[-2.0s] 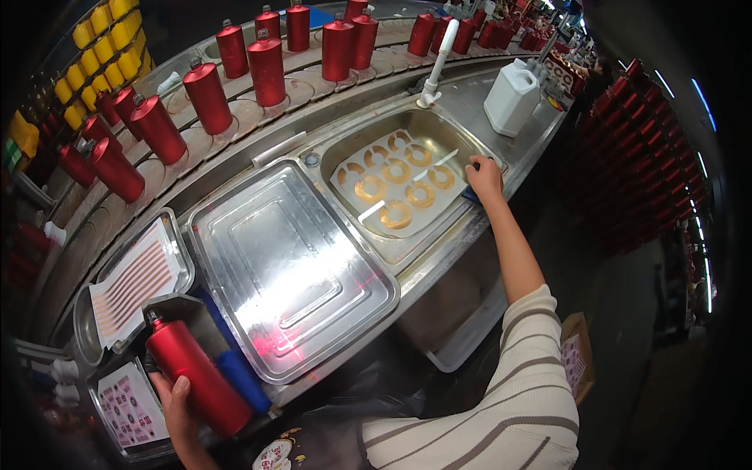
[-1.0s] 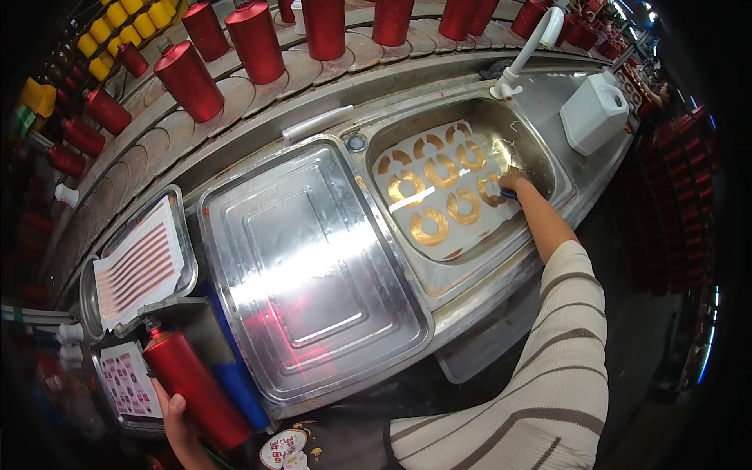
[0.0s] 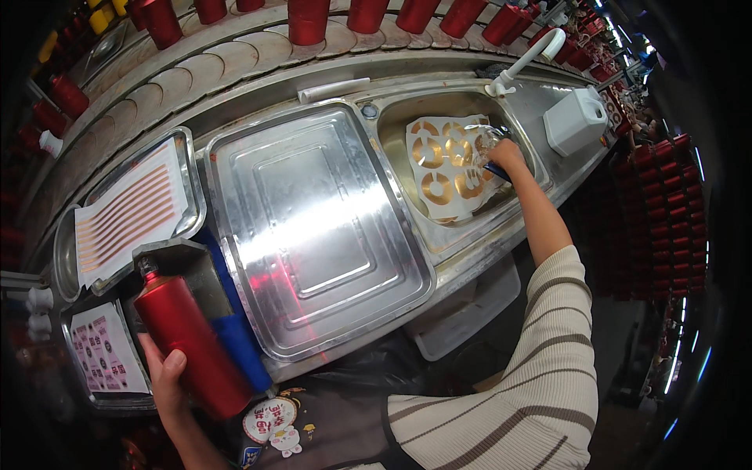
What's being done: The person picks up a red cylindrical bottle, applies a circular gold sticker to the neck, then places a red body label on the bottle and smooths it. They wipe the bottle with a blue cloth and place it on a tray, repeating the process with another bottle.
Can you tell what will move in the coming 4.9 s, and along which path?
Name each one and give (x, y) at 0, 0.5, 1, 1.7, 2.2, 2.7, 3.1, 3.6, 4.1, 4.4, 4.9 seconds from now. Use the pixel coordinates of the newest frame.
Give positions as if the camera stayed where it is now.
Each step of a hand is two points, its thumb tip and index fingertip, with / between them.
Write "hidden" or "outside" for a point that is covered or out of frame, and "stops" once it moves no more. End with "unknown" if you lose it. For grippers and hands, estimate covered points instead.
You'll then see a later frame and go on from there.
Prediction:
red cylindrical bottle: (192, 345) (198, 338) (202, 337) (201, 332) (201, 336) (209, 330) stops
sheet of gold ring decals: (452, 167) (501, 157) (499, 102) (331, 212) (340, 206) (327, 216) stops
blue squeegee: (496, 172) (541, 142) (615, 89) (465, 233) (443, 198) (386, 240) (331, 299) (343, 311) (333, 336) (318, 354) hidden
gold-lettered body label decal: (110, 350) (110, 350) (110, 350) (110, 350) (110, 350) (110, 350) (110, 350) (110, 350) (116, 331) (107, 333) (114, 422)
left hand: (173, 355)/(152, 306) (184, 344)/(168, 301) (188, 335)/(170, 299) (189, 349)/(164, 287) (201, 349)/(167, 308) (138, 326)/(125, 313) (115, 351)/(97, 310) (122, 314)/(104, 292) (122, 317)/(103, 281) (114, 287)/(110, 284) (122, 362)/(113, 355)
right hand: (491, 154)/(498, 150) (537, 121)/(541, 119) (593, 42)/(591, 49) (434, 204)/(429, 198) (415, 171)/(429, 168) (346, 198)/(350, 188) (283, 255)/(285, 244) (298, 269)/(296, 260) (286, 298)/(288, 287) (273, 317)/(272, 304) (279, 368)/(221, 335)

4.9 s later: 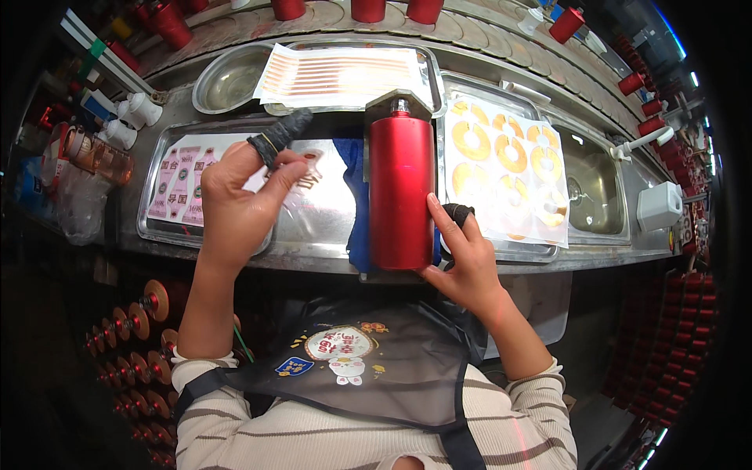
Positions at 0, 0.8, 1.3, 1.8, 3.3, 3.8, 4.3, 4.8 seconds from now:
gold-lettered body label decal: (301, 188) (420, 196) (408, 193) (405, 189) stops
left hand: (298, 166)/(294, 154) (402, 137)/(397, 122) (390, 213)/(370, 167) (406, 247)/(399, 176) (412, 244)/(410, 181) (392, 245)/(369, 168) (405, 248)/(391, 172) (407, 248)/(395, 172)
right hand: (428, 264)/(431, 196) (399, 239)/(411, 181) (419, 238)/(433, 178) (407, 217)/(413, 155) (408, 198)/(408, 132) (415, 246)/(420, 177) (411, 218)/(416, 150) (405, 209)/(412, 139)

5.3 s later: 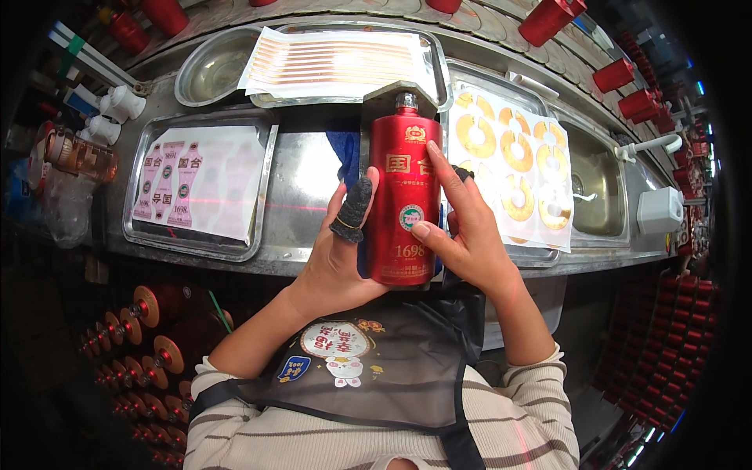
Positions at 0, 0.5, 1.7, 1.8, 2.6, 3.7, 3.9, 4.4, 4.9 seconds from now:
blue squeegee: hidden hidden hidden hidden hidden (458, 117) (440, 120) (419, 254) (454, 277)
left hand: (405, 276)/(371, 169) (404, 254)/(400, 177) (392, 251)/(380, 163) (392, 252)/(380, 163) (387, 250)/(378, 162) (403, 274)/(365, 175) (406, 276)/(365, 174) (387, 258)/(354, 169) (380, 257)/(360, 195)
right hand: (412, 230)/(432, 149) (408, 219)/(417, 148) (429, 225)/(435, 155) (429, 230)/(436, 159) (419, 253)/(429, 166) (453, 118)/(458, 92) (443, 118)/(445, 93) (420, 278)/(418, 276) (456, 263)/(470, 255)

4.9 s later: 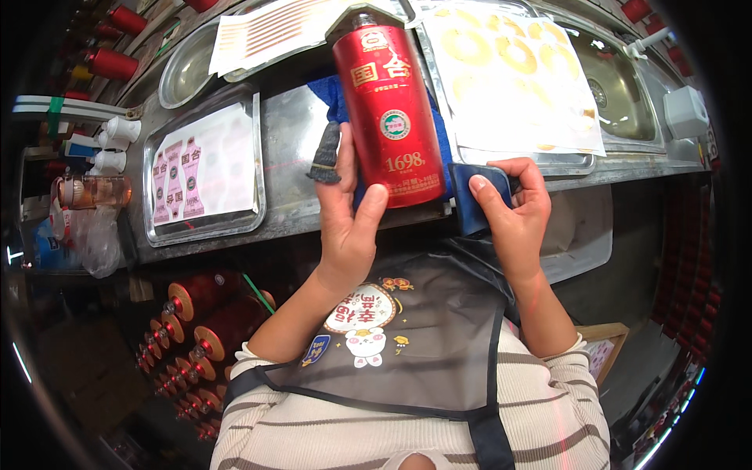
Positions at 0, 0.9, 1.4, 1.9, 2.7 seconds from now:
blue squeegee: (477, 197) (439, 108) (459, 93) (485, 99) (446, 219)
left hand: (383, 186)/(349, 129) (393, 157)/(384, 120) (385, 85)/(368, 80) (445, 143)/(416, 135) (392, 180)/(386, 153)
right hand: (475, 179)/(489, 169) (433, 87)/(450, 78) (450, 73)/(465, 67) (481, 83)/(492, 70) (442, 237)/(447, 223)

